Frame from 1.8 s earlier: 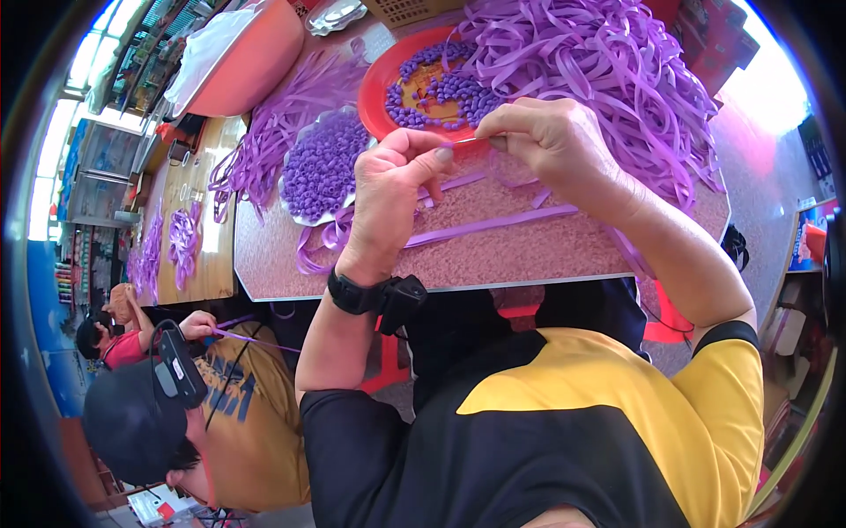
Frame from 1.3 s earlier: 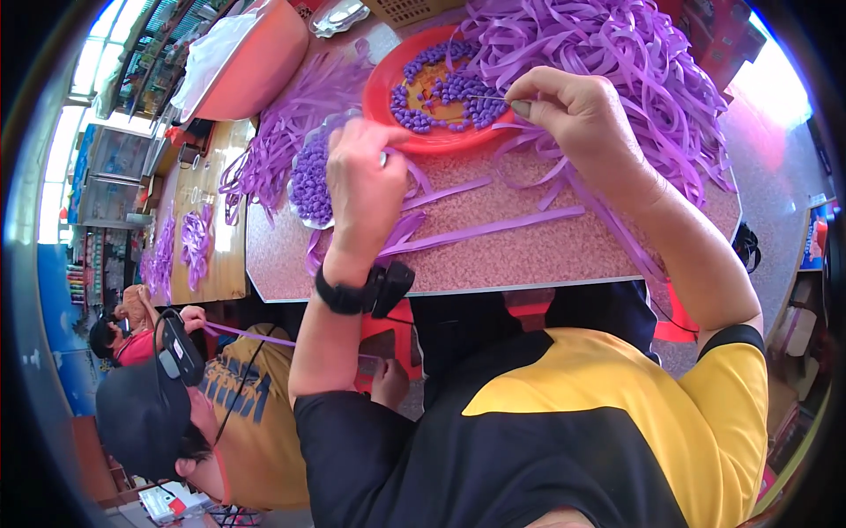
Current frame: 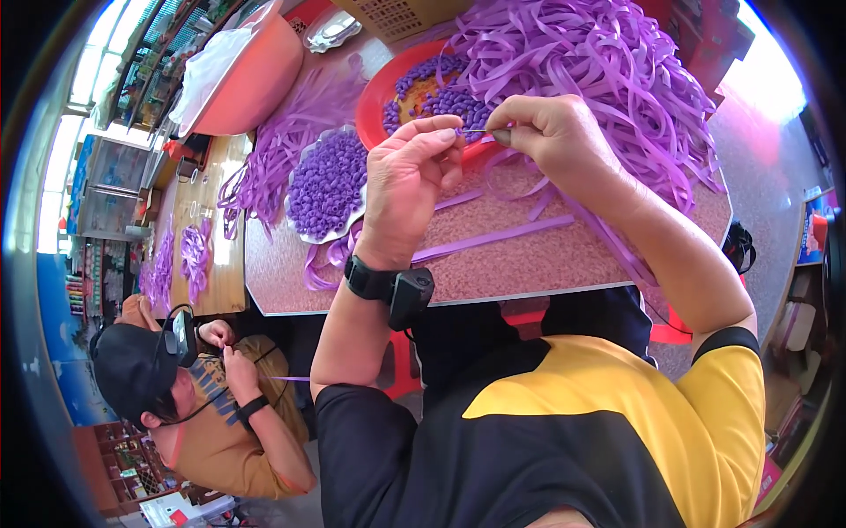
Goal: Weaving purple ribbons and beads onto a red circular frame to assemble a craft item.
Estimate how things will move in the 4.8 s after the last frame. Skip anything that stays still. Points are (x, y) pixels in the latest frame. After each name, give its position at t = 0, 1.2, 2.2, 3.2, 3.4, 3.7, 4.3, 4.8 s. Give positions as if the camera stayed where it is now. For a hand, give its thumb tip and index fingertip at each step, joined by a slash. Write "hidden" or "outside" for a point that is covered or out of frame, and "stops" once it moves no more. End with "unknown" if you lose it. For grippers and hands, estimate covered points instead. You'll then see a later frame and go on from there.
thin metal needle: (476, 131) (473, 129) (465, 146) (452, 169) (454, 171) (456, 169) (459, 135) (462, 100)
left hand: (443, 132)/(453, 121) (354, 172)/(356, 165) (354, 181)/(351, 173) (430, 180)/(426, 172) (438, 183)/(428, 170) (435, 186)/(427, 170) (463, 168)/(459, 152) (546, 218)/(544, 214)
right hand: (509, 133)/(499, 124) (503, 126)/(489, 124) (491, 145)/(485, 143) (500, 162)/(477, 152) (499, 163)/(477, 155) (502, 161)/(479, 152) (469, 155)/(462, 147) (486, 104)/(479, 90)

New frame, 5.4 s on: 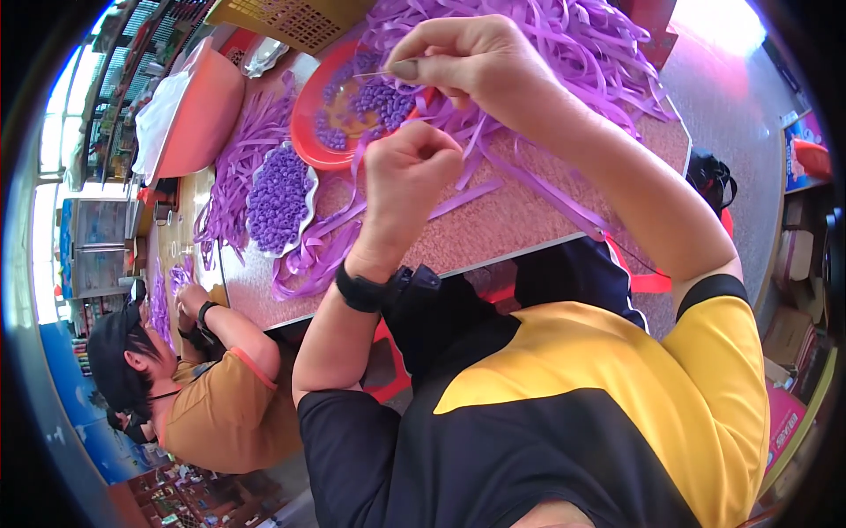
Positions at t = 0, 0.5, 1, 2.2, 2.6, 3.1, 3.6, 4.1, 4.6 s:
thin metal needle: (371, 74) (403, 58) (409, 75) (418, 109) stops
purple ribbon strand: (465, 148) (477, 132) (421, 170) (419, 180) (420, 182) (422, 183) (422, 186) (412, 192) (410, 188)
small purple bead: hidden hidden hidden hidden hidden hidden hidden (444, 92) (429, 111)
left hand: (451, 153)/(457, 154) (489, 192)/(483, 178) (409, 127)/(416, 124) (396, 124)/(400, 117) (395, 126)/(400, 123) (393, 127)/(402, 125) (398, 129)/(406, 127) (400, 126)/(402, 125) (417, 120)/(419, 108)
right hand: (406, 66)/(393, 67) (431, 61)/(425, 67) (429, 84)/(422, 75) (451, 100)/(431, 95) (459, 98)/(436, 93) (456, 96)/(435, 93) (461, 97)/(439, 93) (467, 80)/(449, 70) (450, 100)/(440, 95)

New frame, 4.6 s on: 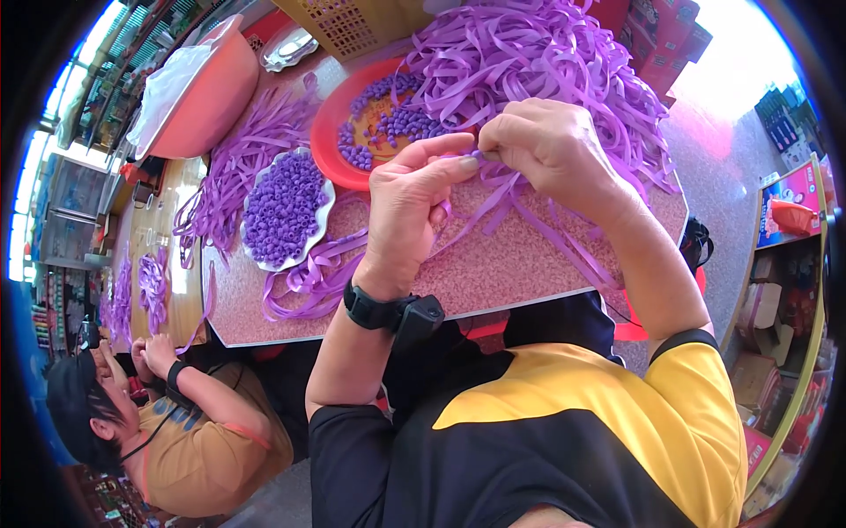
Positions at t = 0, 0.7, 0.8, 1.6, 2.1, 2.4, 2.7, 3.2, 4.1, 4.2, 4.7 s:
thin metal needle: (468, 154) (460, 166) (455, 174) (464, 144) (469, 127) (468, 141) (450, 162) (456, 154) (452, 155) (453, 154) (445, 151)
purple ribbon strand: (444, 227) (431, 233) (425, 235) (433, 240) (404, 259) (406, 257) stops
left hand: (464, 161)/(465, 149) (453, 174)/(444, 173) (447, 182)/(438, 181) (381, 220)/(376, 224) (348, 252)/(339, 247) (324, 257)/(324, 247) (368, 222)/(353, 173) (332, 177)/(330, 176) (362, 157)/(354, 151) (364, 153)/(359, 148) (396, 146)/(412, 131)
right hand: (500, 149)/(494, 142) (488, 158)/(480, 149) (482, 165)/(476, 156) (505, 145)/(490, 139) (495, 125)/(483, 124) (501, 139)/(493, 130) (481, 159)/(473, 152) (494, 155)/(484, 149) (489, 153)/(478, 145) (489, 152)/(478, 144) (480, 151)/(470, 142)

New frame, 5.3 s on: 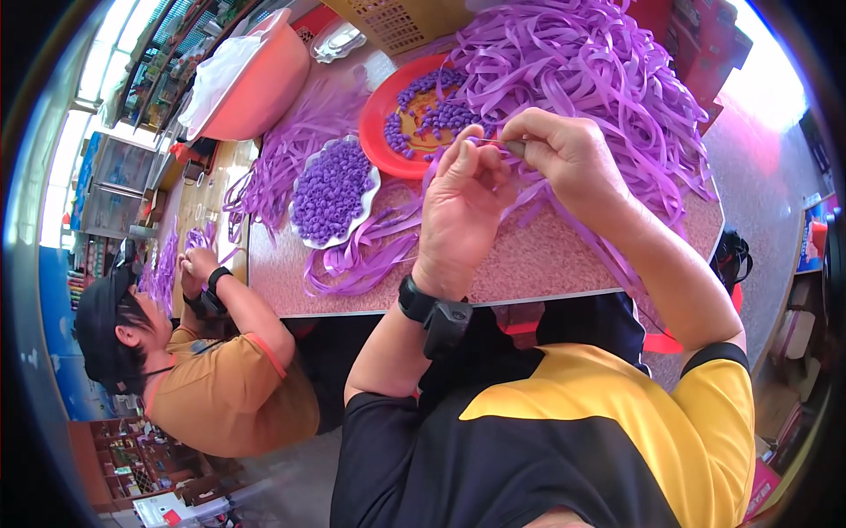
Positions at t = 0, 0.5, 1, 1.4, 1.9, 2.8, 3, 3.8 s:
thin metal needle: (492, 141) (488, 143) (487, 158) (489, 165) (489, 168) (489, 172) (490, 173) (478, 172)
left hand: (460, 144)/(472, 130) (397, 197)/(394, 187) (365, 229)/(353, 212) (368, 228)/(355, 215) (370, 225)/(359, 211) (366, 225)/(361, 218) (364, 219)/(357, 216) (332, 186)/(357, 181)
right hand: (518, 147)/(510, 141) (519, 145)/(505, 138) (510, 159)/(503, 157) (513, 164)/(510, 159) (514, 167)/(511, 161) (515, 169)/(513, 165) (516, 169)/(512, 165) (514, 168)/(500, 163)

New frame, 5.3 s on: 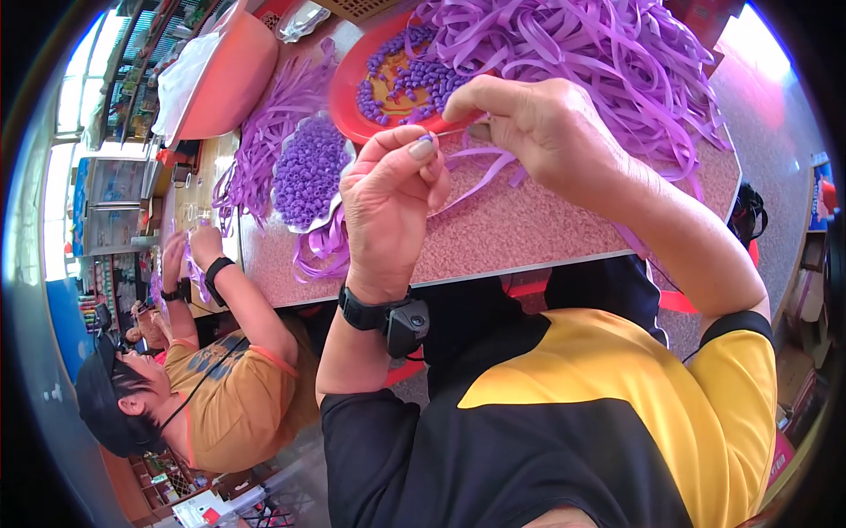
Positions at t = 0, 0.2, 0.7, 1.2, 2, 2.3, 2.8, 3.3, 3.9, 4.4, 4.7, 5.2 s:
thin metal needle: (449, 132) (448, 113) (444, 56) (468, 66) (457, 126) (456, 129) (460, 138) (453, 135) (466, 137) (478, 127) (478, 115) (478, 95)
purple ribbon strand: hidden hidden (494, 125) (428, 153) (441, 187) (441, 189) (438, 205) (446, 164) (482, 152) (459, 145) (450, 163) (434, 234)
left hand: (415, 143)/(421, 130) (410, 130)/(418, 114) (489, 136)/(481, 124) (429, 124)/(435, 116) (438, 140)/(444, 132) (441, 143)/(444, 135) (442, 154)/(445, 152) (427, 147)/(429, 144) (472, 153)/(458, 125) (430, 173)/(423, 170) (412, 209)/(405, 207) (385, 237)/(369, 233)
right hand: (492, 122)/(464, 108) (491, 111)/(465, 96) (494, 68)/(465, 58) (499, 67)/(485, 62) (493, 120)/(477, 110) (477, 128)/(472, 116) (496, 127)/(485, 117) (508, 108)/(495, 100) (496, 126)/(479, 121) (517, 114)/(493, 110) (542, 65)/(524, 61) (535, 41)/(518, 41)

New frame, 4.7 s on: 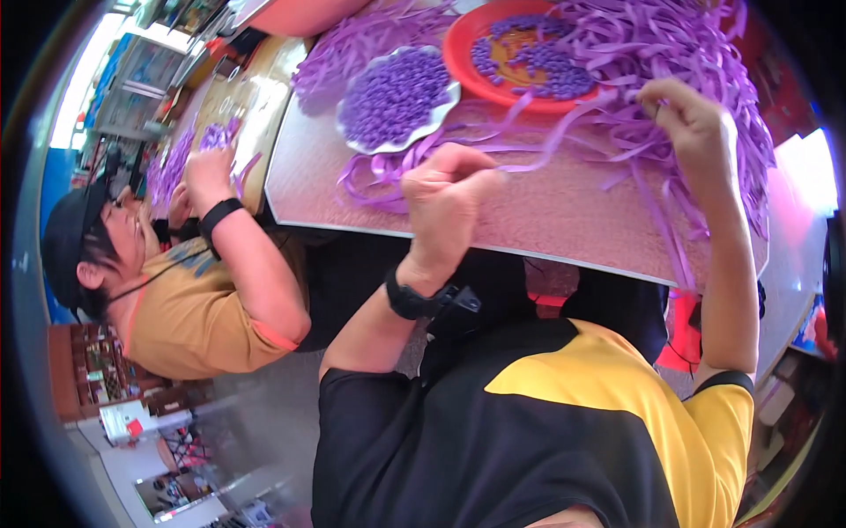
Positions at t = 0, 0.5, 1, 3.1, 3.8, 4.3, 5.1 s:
thin metal needle: (596, 119) (599, 103) (601, 89) (602, 123) (601, 113) (459, 311) (612, 284)
purple ribbon strand: (549, 148) (514, 205) (557, 224) hidden hidden hidden hidden
bundle of beaded purple ribbons: (386, 178) (386, 178) (452, 199) outside hidden hidden hidden
left hand: (500, 173)/(494, 168) (459, 190)/(444, 180) (471, 206)/(465, 194) outside (306, 31)/(292, 30) outside (750, 330)/(761, 304)
right hand: (657, 105)/(645, 95) (666, 86)/(651, 78) (621, 96)/(612, 92) (621, 130)/(615, 125) (620, 128)/(615, 121) (484, 306)/(460, 300) (633, 285)/(628, 271)

